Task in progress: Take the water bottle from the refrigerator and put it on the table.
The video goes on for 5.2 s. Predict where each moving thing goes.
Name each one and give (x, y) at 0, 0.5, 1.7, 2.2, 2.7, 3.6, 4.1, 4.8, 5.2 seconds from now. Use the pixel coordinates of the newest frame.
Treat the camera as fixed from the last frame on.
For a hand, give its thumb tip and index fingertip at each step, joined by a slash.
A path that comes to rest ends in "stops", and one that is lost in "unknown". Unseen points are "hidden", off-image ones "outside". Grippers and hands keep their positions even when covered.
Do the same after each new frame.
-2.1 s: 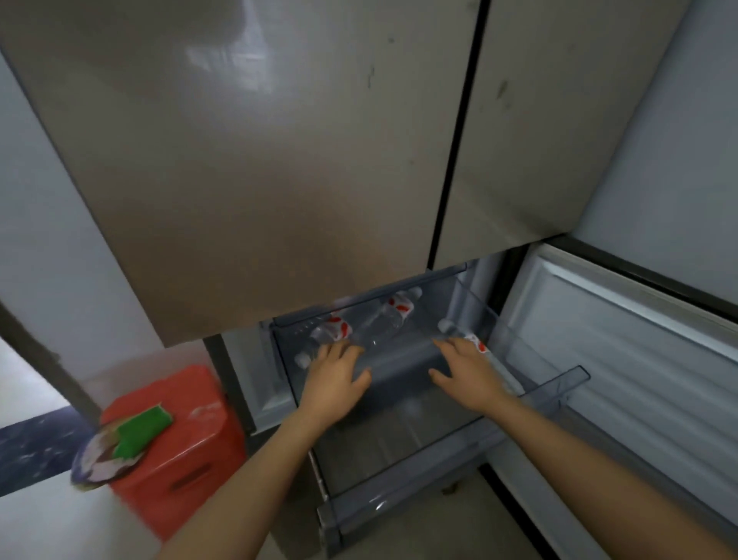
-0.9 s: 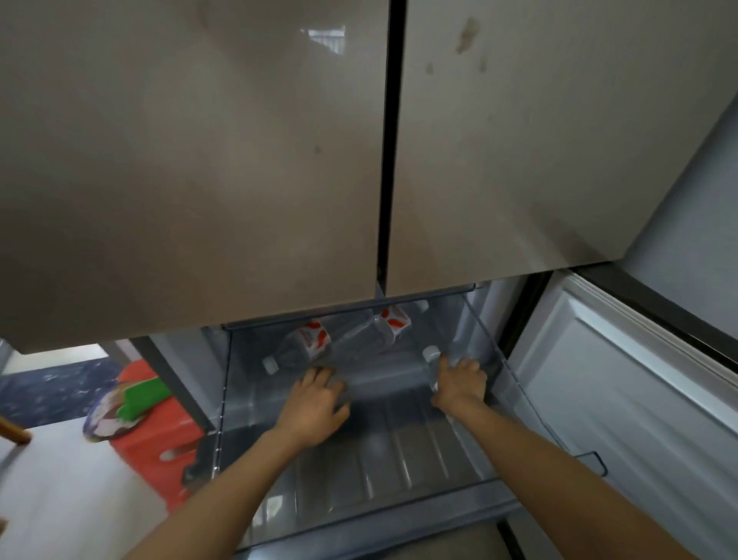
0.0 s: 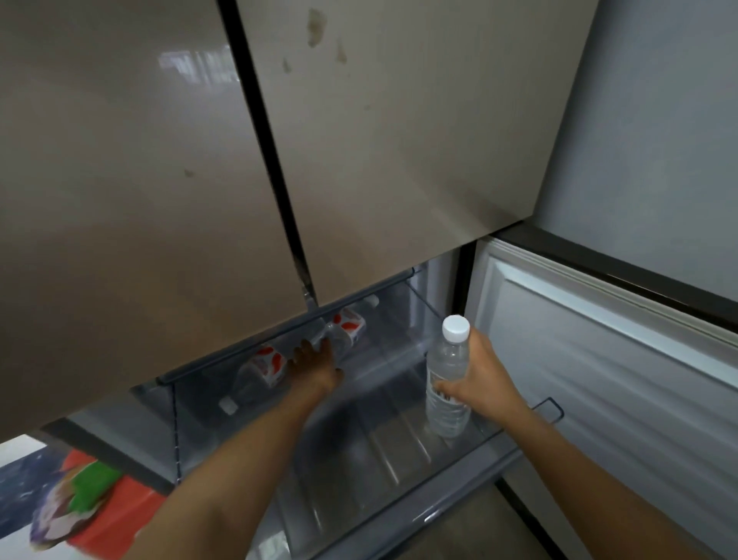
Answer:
clear water bottle with red and white label: (447, 379) (445, 377) (443, 381) (435, 394) (379, 380) hidden hidden hidden hidden
clear water bottle with red and white label: (339, 331) (346, 342) (357, 424) (352, 424) (263, 448) hidden hidden hidden hidden
left hand: (339, 369)/(322, 334) (349, 370)/(324, 353) (381, 410)/(361, 369) (379, 419)/(349, 353) (306, 454)/(226, 403) unknown
right hand: (427, 388)/(449, 326) (425, 384)/(447, 327) (423, 383)/(443, 324) (415, 401)/(416, 338) (371, 397)/(347, 318) unknown

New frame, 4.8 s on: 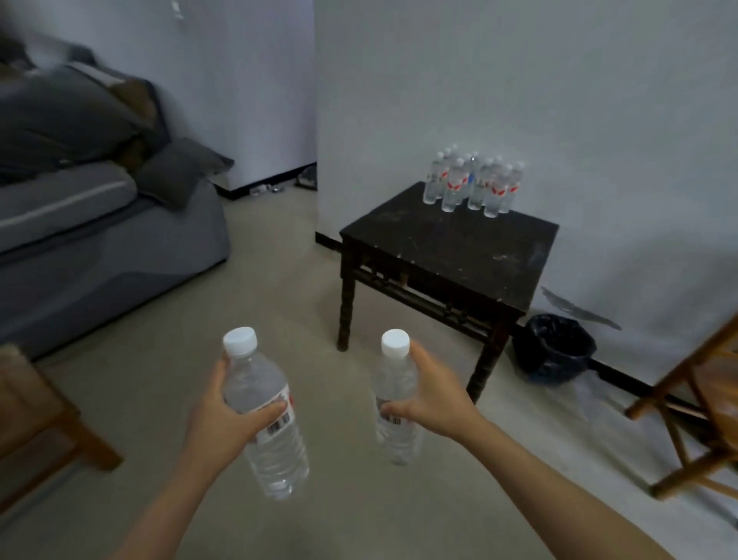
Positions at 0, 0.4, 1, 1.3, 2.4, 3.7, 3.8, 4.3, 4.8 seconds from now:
clear water bottle with red and white label: (397, 398) (236, 337) (219, 265) (221, 226) (249, 164) (308, 127) (311, 131) (341, 143) (389, 155)
clear water bottle with red and white label: (266, 413) (76, 351) (108, 249) (133, 205) (200, 140) (290, 113) (297, 119) (337, 131) (384, 141)
left hand: (284, 408)/(254, 353) (102, 348)/(85, 308) (129, 250)/(115, 226) (154, 209)/(129, 190) (212, 147)/(213, 143) (301, 125)/(307, 123) (310, 134)/(315, 130) (350, 150)/(360, 145) (396, 163)/(408, 155)
right hand: (377, 405)/(388, 333) (227, 346)/(249, 292) (212, 272)/(230, 232) (214, 232)/(227, 202) (251, 176)/(271, 161) (313, 141)/(328, 135) (317, 146)/(333, 140) (350, 161)/(364, 153) (396, 173)/(412, 168)

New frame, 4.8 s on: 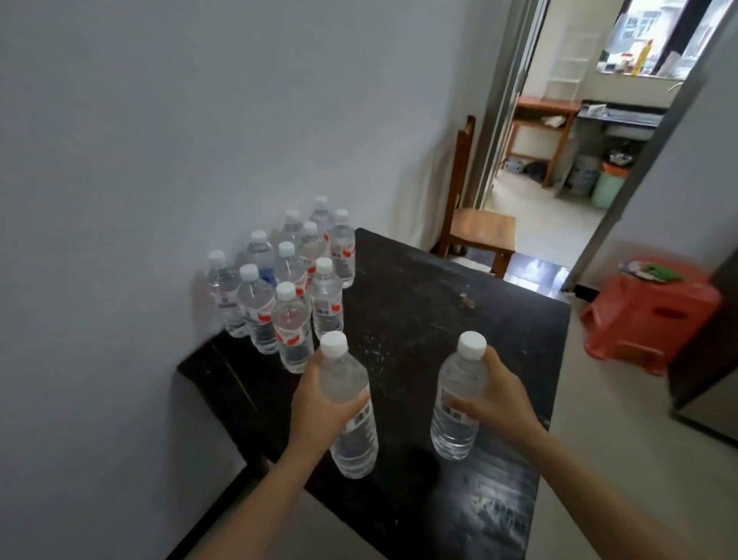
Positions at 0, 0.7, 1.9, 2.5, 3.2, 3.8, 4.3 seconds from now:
clear water bottle with red and white label: (459, 397) (439, 290) (373, 262) stops
clear water bottle with red and white label: (346, 405) (382, 291) (352, 291) (349, 285) stops
left hand: (370, 392)/(337, 349) (393, 272)/(371, 249) (360, 268)/(337, 251) (357, 264)/(336, 253) (360, 260)/(320, 256) (375, 240)/(344, 223) (356, 282)/(335, 245)
right hand: (443, 398)/(460, 348) (424, 283)/(440, 259) (361, 263)/(373, 242) (386, 270)/(398, 241) (396, 266)/(408, 234) (414, 270)/(422, 231) (425, 312)/(431, 277)

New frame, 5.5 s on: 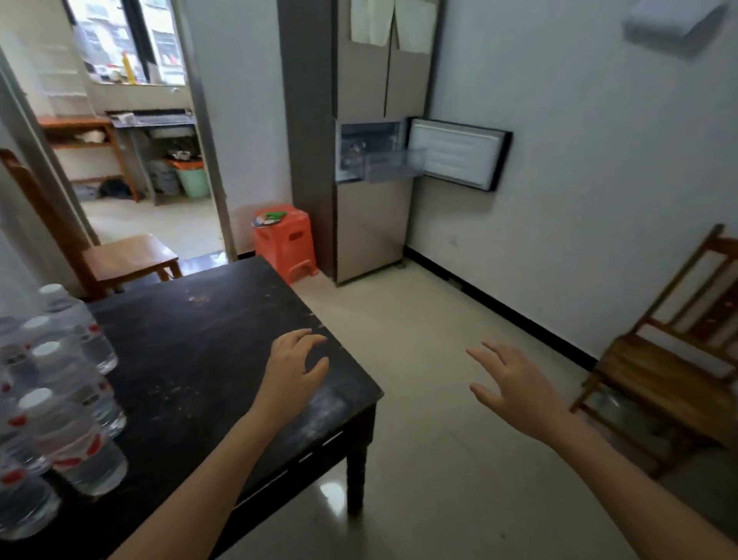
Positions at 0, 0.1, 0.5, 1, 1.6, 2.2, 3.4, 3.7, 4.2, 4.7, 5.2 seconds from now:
left hand: (324, 354)/(323, 331) (366, 360)/(366, 334) (572, 432)/(559, 401) (587, 389)/(579, 366) (623, 300)/(618, 289) (610, 235)/(604, 227) (492, 178)/(489, 173) (486, 168)/(482, 163) (447, 172)/(443, 168) (409, 161)/(400, 167) (384, 154)/(379, 151)
right hand: (468, 386)/(468, 348) (522, 400)/(523, 363) outside outside outside (696, 253)/(686, 239) (539, 175)/(532, 165) (521, 164)/(514, 154) (473, 165)/(465, 158) (430, 155)/(425, 150) (403, 141)/(398, 136)

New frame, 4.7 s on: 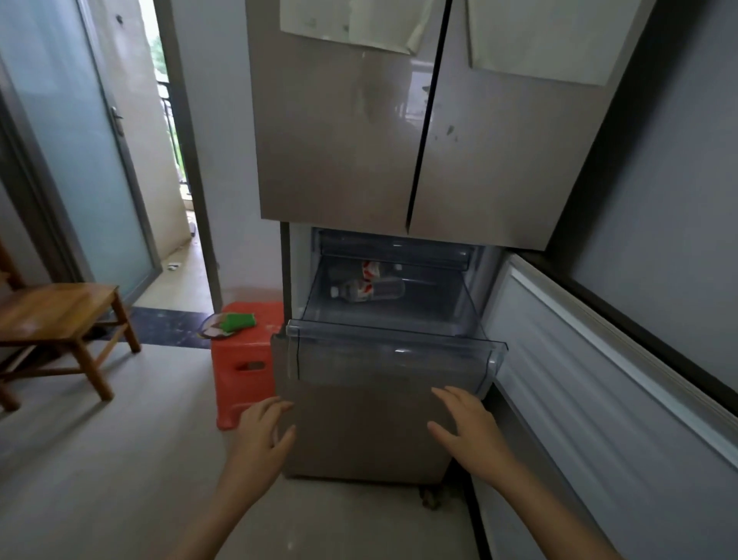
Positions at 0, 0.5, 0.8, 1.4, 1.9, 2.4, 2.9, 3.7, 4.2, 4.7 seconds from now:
clear water bottle with red and white label: (368, 290) (368, 290) (368, 290) (368, 290) (368, 287) (371, 300) (405, 304) (434, 307) stops
larger clear water bottle with white label and red lettering: (366, 271) (366, 271) (366, 271) (366, 271) (366, 271) (366, 271) (366, 271) (366, 271) (364, 281) (368, 296)
left hand: (295, 428)/(293, 414) (310, 339)/(308, 323) (328, 329)/(321, 323) (322, 313)/(312, 317) (320, 317)/(312, 320) (319, 317)/(310, 324) (325, 313)/(313, 323) (373, 300)/(379, 285) (371, 294)/(378, 270) (371, 311)/(379, 294)
right hand: (426, 417)/(430, 380) (404, 315)/(405, 293) (380, 305)/(377, 286) (367, 306)/(356, 297) (348, 292)/(345, 277) (366, 312)/(365, 315) (407, 325)/(399, 289) (424, 309)/(438, 284) (426, 308)/(441, 287) (427, 308)/(447, 289)

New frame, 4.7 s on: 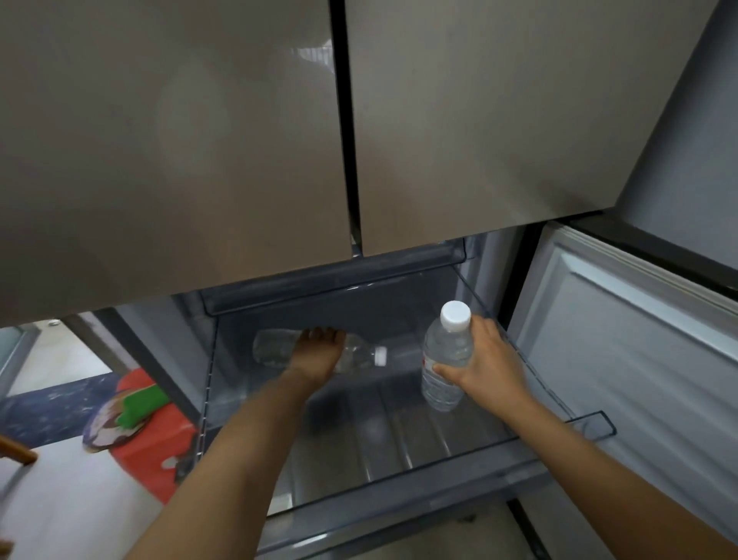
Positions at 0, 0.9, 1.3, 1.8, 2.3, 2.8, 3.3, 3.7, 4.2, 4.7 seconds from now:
clear water bottle with red and white label: (446, 357) (443, 352) (382, 331) outside hidden hidden hidden hidden hidden hidden
larger clear water bottle with white label and red lettering: (317, 351) (328, 370) (144, 424) hidden hidden hidden hidden hidden hidden hidden
left hand: (331, 364)/(335, 329) (368, 383)/(315, 330) (214, 402)/(106, 381) unknown
right hand: (431, 364)/(452, 314) (425, 359)/(436, 307) (371, 354)/(366, 250) outside unknown

